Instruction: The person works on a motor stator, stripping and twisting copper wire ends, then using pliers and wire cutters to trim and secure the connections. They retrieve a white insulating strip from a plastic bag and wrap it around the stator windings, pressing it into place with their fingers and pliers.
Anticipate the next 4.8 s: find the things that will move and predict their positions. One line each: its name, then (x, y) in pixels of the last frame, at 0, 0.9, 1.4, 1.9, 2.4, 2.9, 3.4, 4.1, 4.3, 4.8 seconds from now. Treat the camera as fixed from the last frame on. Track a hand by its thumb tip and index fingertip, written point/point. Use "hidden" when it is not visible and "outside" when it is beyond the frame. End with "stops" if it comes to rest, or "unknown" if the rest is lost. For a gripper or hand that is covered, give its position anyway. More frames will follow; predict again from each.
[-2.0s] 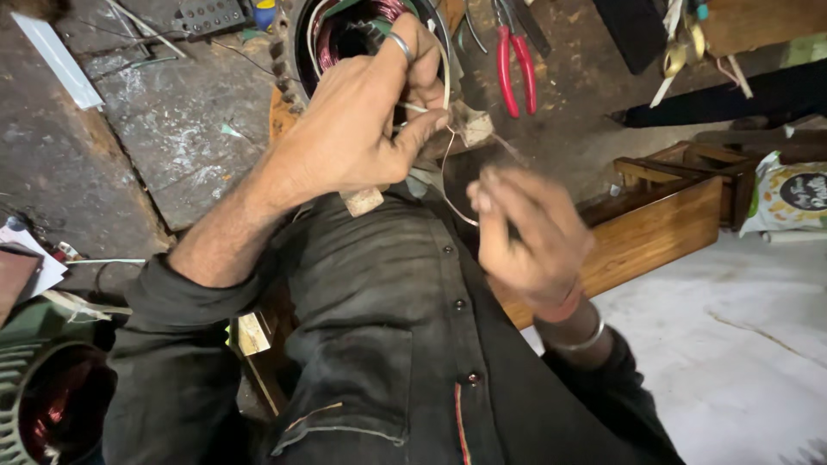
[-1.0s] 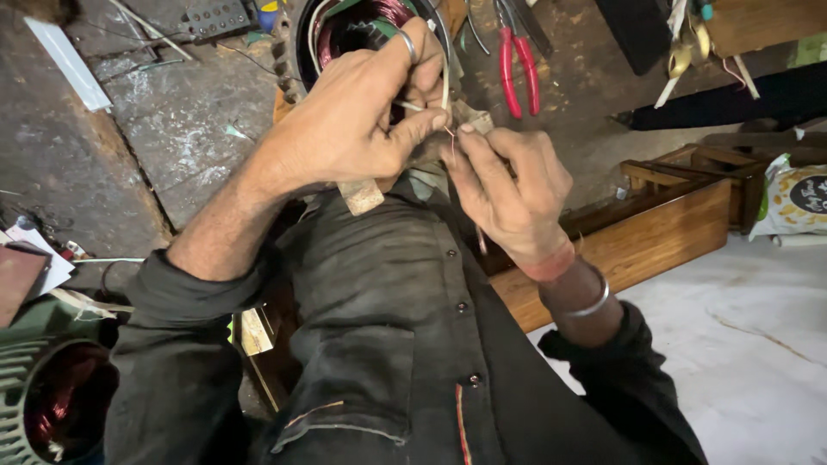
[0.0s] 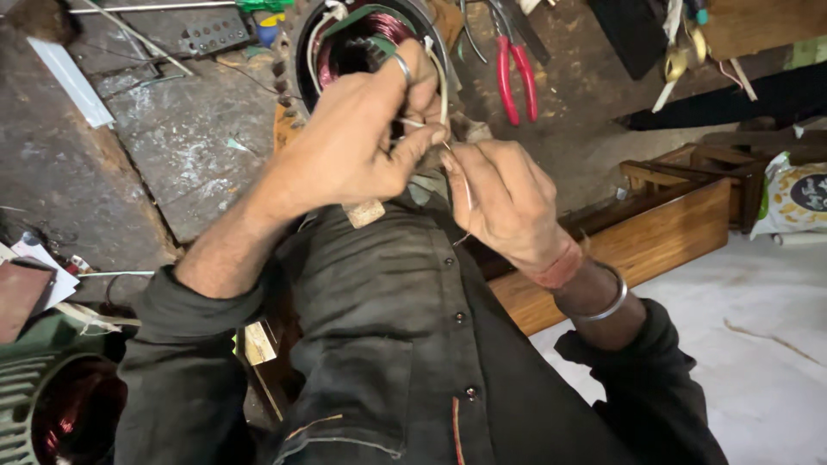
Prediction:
left hand: (438, 136)/(415, 94) (461, 188)/(412, 152) (427, 222)/(412, 200) (431, 140)/(419, 124) (432, 142)/(427, 147) (429, 136)/(425, 141) (432, 137)/(430, 145) stops
right hand: (451, 161)/(456, 149) (522, 215)/(496, 226) (566, 151)/(587, 145) (442, 158)/(452, 141) (451, 173)/(431, 176) (444, 162)/(447, 147) (470, 168)/(480, 154) (456, 171)/(469, 154) (452, 166)/(460, 149) (476, 178)/(465, 175)

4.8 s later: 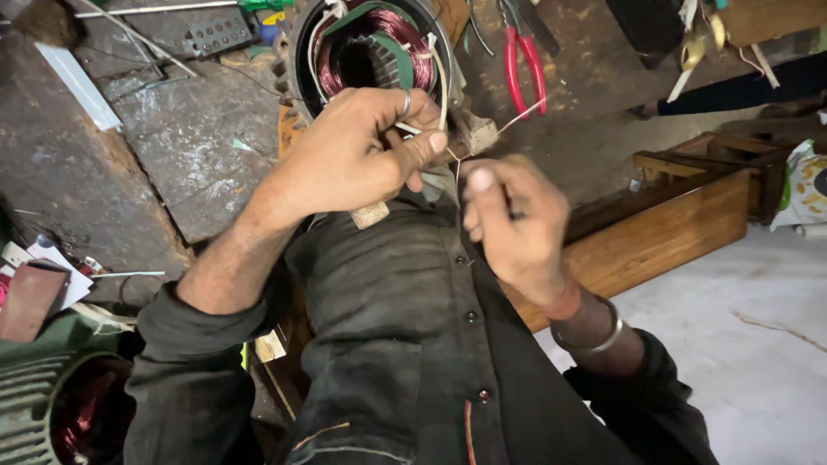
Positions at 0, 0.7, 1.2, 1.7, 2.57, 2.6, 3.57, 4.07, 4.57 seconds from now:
bare metal wire cutters: (476, 23) (476, 23) (476, 23) (476, 23) (476, 23) (476, 23) (476, 23) (476, 23) outside
sleeved copper wire ends: (454, 155) (456, 154) (462, 146) (507, 117) (476, 147) (475, 147) (474, 155) (479, 150) (474, 136)
left hand: (439, 140)/(432, 144) (439, 136)/(435, 141) (450, 133)/(446, 133) (496, 106)/(485, 98) (461, 130)/(457, 129) (464, 129)/(458, 129) (464, 138)/(460, 130) (462, 131)/(451, 132) (462, 157)/(460, 91)
right hand: (480, 178)/(469, 175) (451, 188)/(459, 169) (464, 153)/(466, 158) (511, 136)/(519, 124) (483, 159)/(487, 152) (481, 160)/(484, 153) (482, 173)/(482, 173) (540, 33)/(549, 20) outside

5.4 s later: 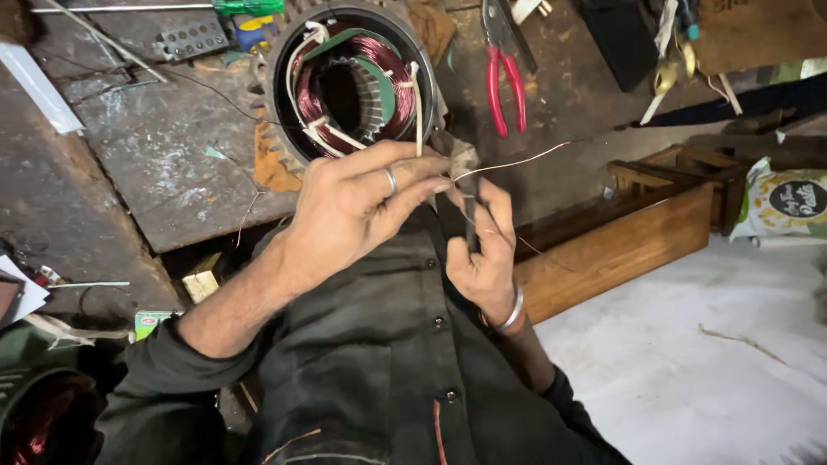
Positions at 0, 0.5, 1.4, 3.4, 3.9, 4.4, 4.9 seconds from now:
bare metal wire cutters: (469, 211) (458, 211) (534, 146) (451, 81) stops
teal-handled long-nose pliers: (690, 25) (690, 25) hidden hidden hidden (421, 209) (326, 251)
sleeved copper wire ends: (450, 180) (449, 177) (434, 177) (425, 179) stops
left hand: (437, 189)/(444, 166) (433, 182)/(439, 166) (434, 186)/(439, 167) (407, 170)/(397, 164) (382, 165)/(362, 162) (487, 309)/(477, 192) (334, 298)/(356, 231)
right hand: (460, 236)/(455, 199) (451, 242)/(442, 198) (498, 196)/(483, 180) unknown

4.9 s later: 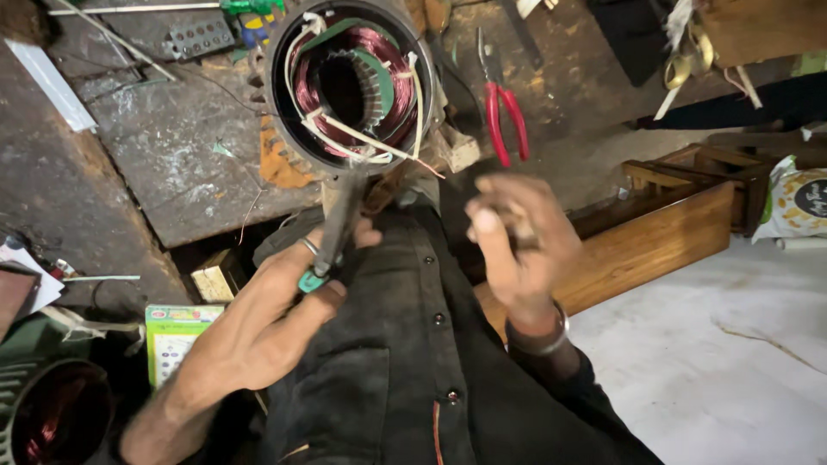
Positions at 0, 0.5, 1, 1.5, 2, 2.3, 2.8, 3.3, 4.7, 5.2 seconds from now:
red-handled combination pliers: (498, 94) (498, 94) (498, 94) (498, 94) (504, 104) (526, 195) (491, 217) (494, 219) (465, 235) (467, 242)
teal-handled long-nose pliers: (329, 245) (354, 247) (359, 224) (357, 223) (359, 217) (364, 219) (367, 220) (370, 220) (362, 223) (361, 220)
left hand: (337, 293)/(360, 226) (349, 294)/(336, 236) (354, 260)/(348, 215) (367, 249)/(360, 236) (362, 251)/(342, 238) (377, 247)/(341, 236) (382, 244)/(344, 234) (387, 247)/(345, 241) (379, 250)/(342, 241) (377, 253)/(345, 248)
right hand: (484, 215)/(491, 192) (441, 177)/(441, 171) (441, 185)/(440, 180) (509, 159)/(515, 152) (495, 133)/(509, 113) (520, 228)/(521, 196) (515, 249)/(503, 218) (514, 243)/(508, 225) (478, 261)/(478, 240) (489, 299)/(463, 292)

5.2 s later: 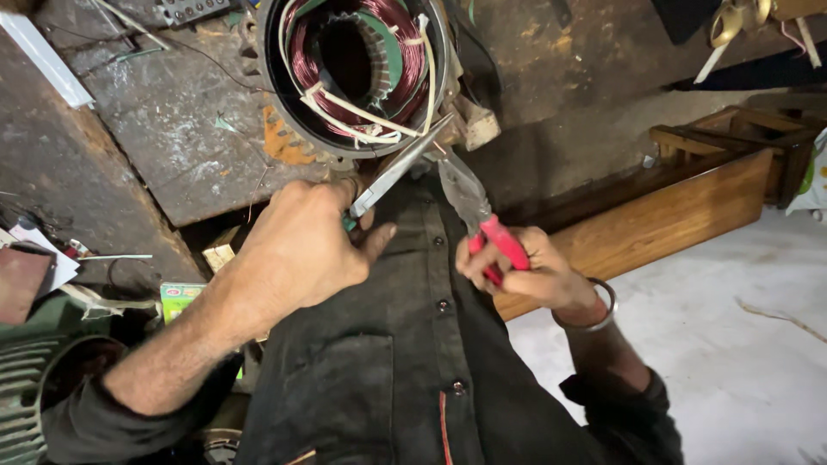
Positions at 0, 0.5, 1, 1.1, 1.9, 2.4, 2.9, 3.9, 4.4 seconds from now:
red-handled combination pliers: (482, 221) (494, 214) (482, 208) (484, 210) (483, 214) (517, 220) (512, 67) (499, 35) (499, 35)
teal-handled long-nose pliers: (370, 198) (370, 199) (370, 201) (370, 200) (376, 194) (362, 207) (186, 154) (204, 140) (204, 140)
sleeved copper wire ends: (438, 146) (439, 152) (439, 150) (439, 149) (439, 146) (436, 144) (436, 144) (437, 123) (428, 158)
left hand: (386, 233)/(353, 228) (389, 238)/(352, 228) (393, 240)/(351, 231) (394, 239)/(351, 230) (387, 218)/(352, 219) (378, 231)/(353, 222) (221, 172)/(211, 164) (432, 122)/(435, 91) (428, 164)/(409, 151)
right hand: (503, 279)/(476, 272) (502, 242)/(504, 209) (489, 231)/(495, 211) (491, 230)/(497, 211) (499, 275)/(475, 269) (543, 275)/(517, 263) (505, 94)/(518, 56) (484, 77)/(486, 54) (442, 137)/(422, 110)

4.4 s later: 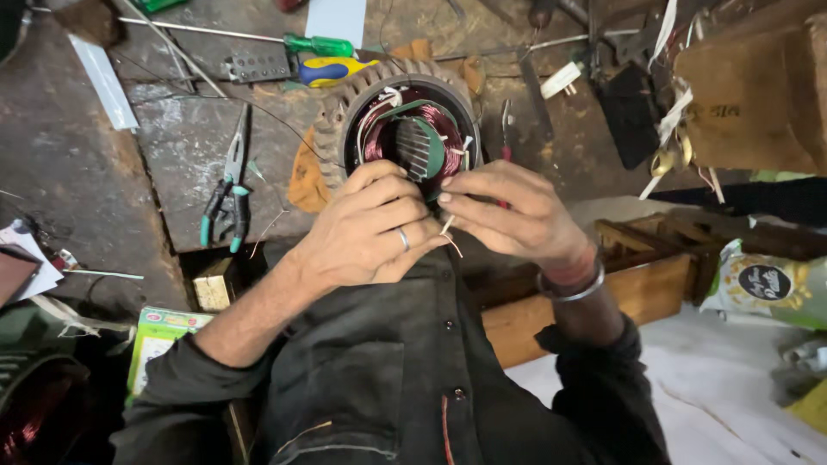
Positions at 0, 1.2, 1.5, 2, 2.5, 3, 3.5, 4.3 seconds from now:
sleeved copper wire ends: (451, 240) (458, 238) (465, 226) (462, 219) (460, 216) (458, 213) (460, 216) (449, 217)
left hand: (444, 242)/(433, 230) (455, 262)/(453, 221) (455, 242)/(441, 237) (450, 235)/(448, 229) (448, 232)/(425, 240) (446, 229)/(426, 240) (452, 234)/(439, 228) (426, 235)/(438, 226)
right hand: (456, 221)/(448, 200) (476, 202)/(474, 199) (472, 209)/(471, 199) (472, 214)/(472, 204) (476, 213)/(477, 202) (470, 224)/(470, 211) (471, 227)/(469, 210) (471, 220)/(458, 212)

